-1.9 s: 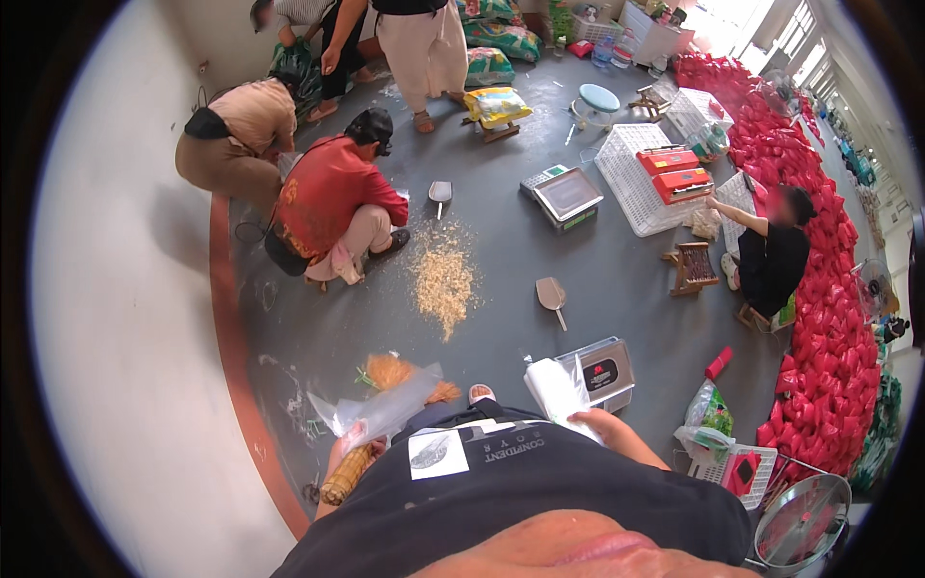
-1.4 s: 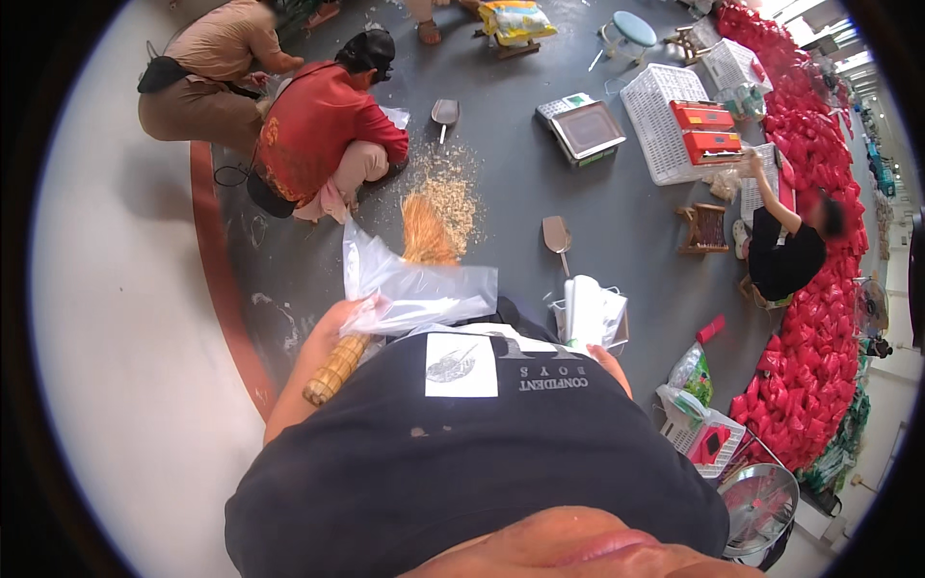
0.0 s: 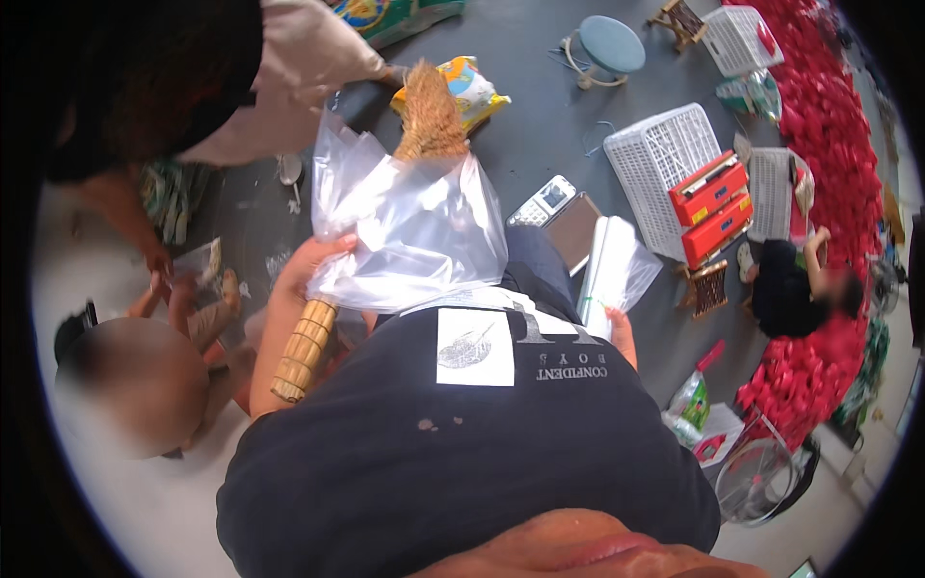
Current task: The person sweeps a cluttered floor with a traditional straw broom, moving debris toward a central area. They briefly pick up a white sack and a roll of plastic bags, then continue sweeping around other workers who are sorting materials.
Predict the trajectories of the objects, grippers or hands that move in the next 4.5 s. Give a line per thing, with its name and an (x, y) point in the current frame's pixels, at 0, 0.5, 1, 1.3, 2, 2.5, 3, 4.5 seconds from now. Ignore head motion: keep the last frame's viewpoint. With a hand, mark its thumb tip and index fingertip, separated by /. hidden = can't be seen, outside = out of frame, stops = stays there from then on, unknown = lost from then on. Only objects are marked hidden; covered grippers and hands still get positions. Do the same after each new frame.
straw broom: (379, 217) (411, 72) outside outside outside outside outside outside
tied roll of plastic bags: (611, 275) (660, 92) outside outside outside hidden hidden hidden
loose clear plastic bag: (409, 231) (405, 70) outside outside outside outside outside outside
left hand: (354, 241)/(364, 231) (380, 70)/(387, 76) outside outside outside outside outside outside
right hand: (612, 315)/(605, 304) (652, 168)/(646, 157) (672, 30)/(663, 29) outside outside outside outside unknown

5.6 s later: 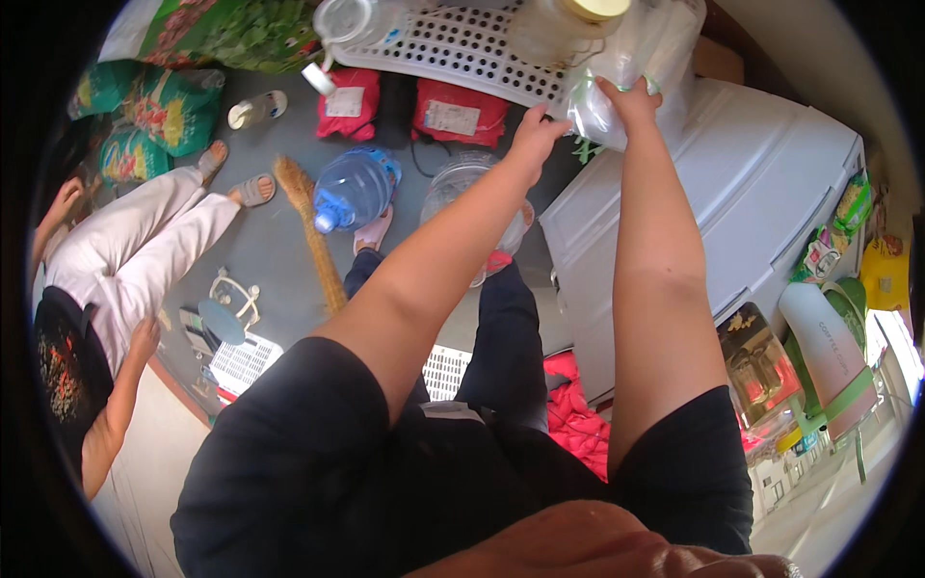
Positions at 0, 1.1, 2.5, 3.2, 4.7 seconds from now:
straw broom: (317, 243) (268, 290) (171, 342) (195, 368) (180, 349)
tied roll of plastic bags: (633, 75) (460, 173) hidden hidden hidden
left hand: (565, 119)/(547, 106) (299, 345)/(299, 328) (298, 437)/(300, 433) (289, 413)/(294, 408) (278, 407)/(284, 402)
right hand: (599, 81)/(643, 75) (301, 341)/(310, 327) (175, 351)/(173, 343) (168, 365)/(173, 360) (167, 352)/(170, 349)

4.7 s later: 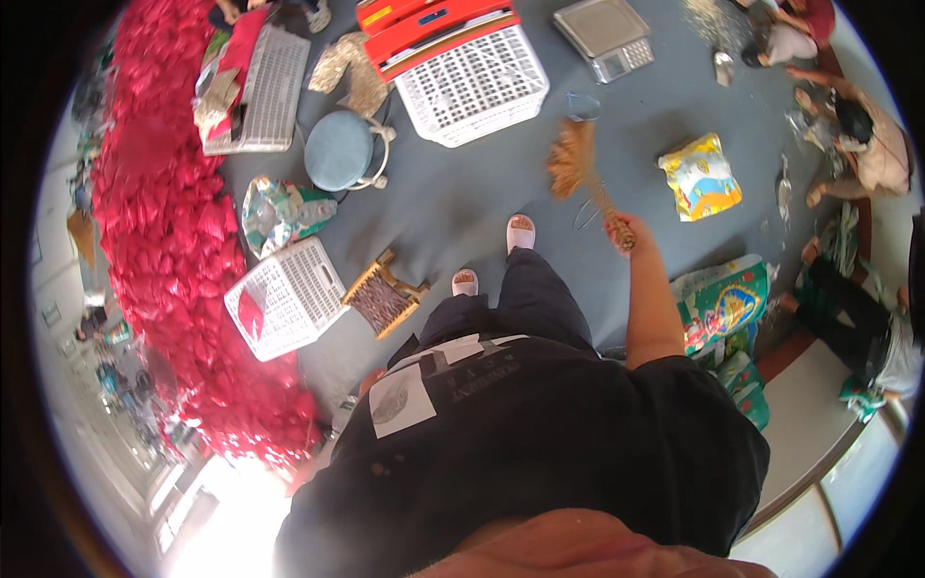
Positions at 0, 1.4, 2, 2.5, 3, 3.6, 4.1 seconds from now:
straw broom: (594, 185) (624, 272) (700, 112) (689, 92) (734, 78) (761, 77) outside
left hand: (384, 368)/(385, 366) (384, 141)/(386, 141) (389, 99)/(388, 103) (439, 94)/(438, 98) (598, 81)/(591, 88) (577, 132)/(569, 140) (537, 41)/(537, 48)
right hand: (615, 214)/(607, 219) (602, 267)/(600, 270) (681, 126)/(678, 129) (703, 123)/(696, 126) (755, 116)/(747, 114) (788, 117)/(780, 115) outside

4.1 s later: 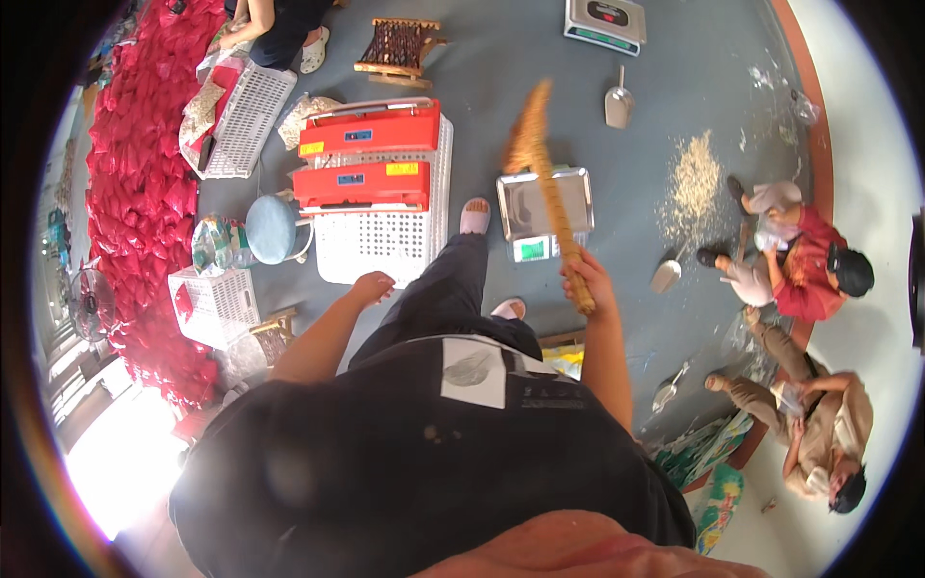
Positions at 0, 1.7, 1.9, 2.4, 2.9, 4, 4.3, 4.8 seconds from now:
straw broom: (549, 191) (573, 23) outside outside outside outside outside (802, 31)
left hand: (391, 284)/(392, 286) (409, 100)/(415, 108) (403, 99)/(405, 100) (351, 85)/(355, 90) outside outside outside outside
right hand: (574, 263)/(572, 246) (583, 36)/(582, 45) (587, 2)/(587, 9) outside outside outside outside (798, 26)/(796, 30)

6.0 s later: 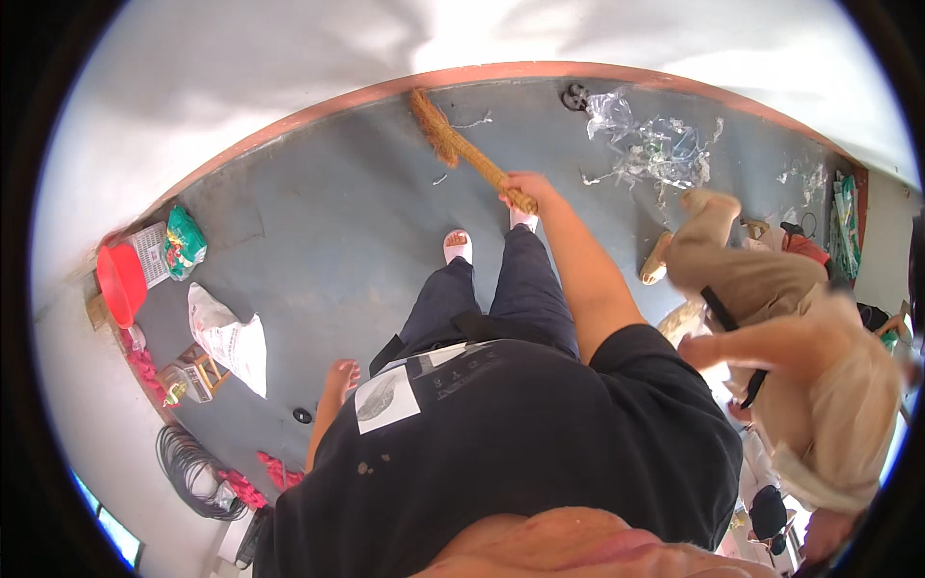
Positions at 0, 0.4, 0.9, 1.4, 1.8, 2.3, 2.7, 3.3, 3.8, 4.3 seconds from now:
straw broom: (467, 150) (654, 163) (625, 181) (482, 217) (683, 209) (653, 232) (633, 211) (602, 223) (665, 205) (697, 159)
black-handled scissors: (581, 100) (581, 100) (581, 100) (581, 100) (581, 100) (581, 100) (581, 100) (581, 111) (676, 89) (729, 83)
clump of plastic scraps: (647, 142) (676, 147) (703, 185) (703, 185) (708, 187) (692, 183) stops
left hand: (353, 362)/(357, 362) (398, 311)/(401, 311) (386, 295)/(387, 296) (321, 320)/(324, 321) (419, 239)/(417, 241) (523, 131)/(518, 131) (577, 109)/(575, 109) (567, 116)/(566, 113) (668, 76)/(661, 80) (722, 72)/(716, 78)
right hand: (511, 183)/(506, 179) (676, 201)/(669, 202) (649, 248)/(647, 234) (515, 250)/(512, 244) (676, 250)/(676, 245) (637, 291)/(636, 284) (622, 276)/(627, 271) (608, 301)/(613, 297) (655, 271)/(654, 264) (701, 190)/(695, 188)

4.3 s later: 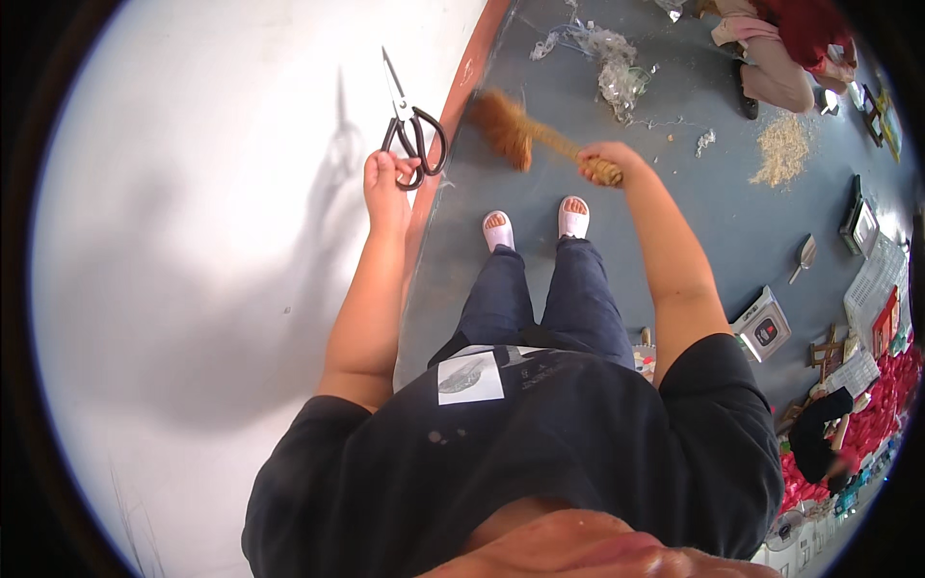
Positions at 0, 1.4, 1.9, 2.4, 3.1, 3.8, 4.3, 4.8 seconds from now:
straw broom: (543, 136) (620, 69) (597, 145) (473, 326) outside (736, 181) outside outside
black-handled scissors: (406, 123) (406, 327) (416, 374) (418, 439) (429, 326) (451, 95) (427, 12) outside
clump of plastic scraps: (611, 69) (583, 28) outside outside outside outside stops
crumpled clear plastic wrapper: (671, 7) (671, 7) (671, 7) (671, 7) (671, 7) (671, 7) (671, 7) outside
left hand: (383, 153)/(396, 155) (395, 357)/(405, 356) (415, 395)/(425, 391) (426, 452)/(433, 448) (432, 366)/(443, 362) (418, 133)/(431, 139) (395, 46)/(407, 52) outside/(432, 3)
right hand: (583, 154)/(581, 154) (636, 72)/(637, 76) (635, 192)/(632, 178) (510, 330)/(507, 322) (646, 33)/(645, 24) (741, 195)/(735, 198) outside outside

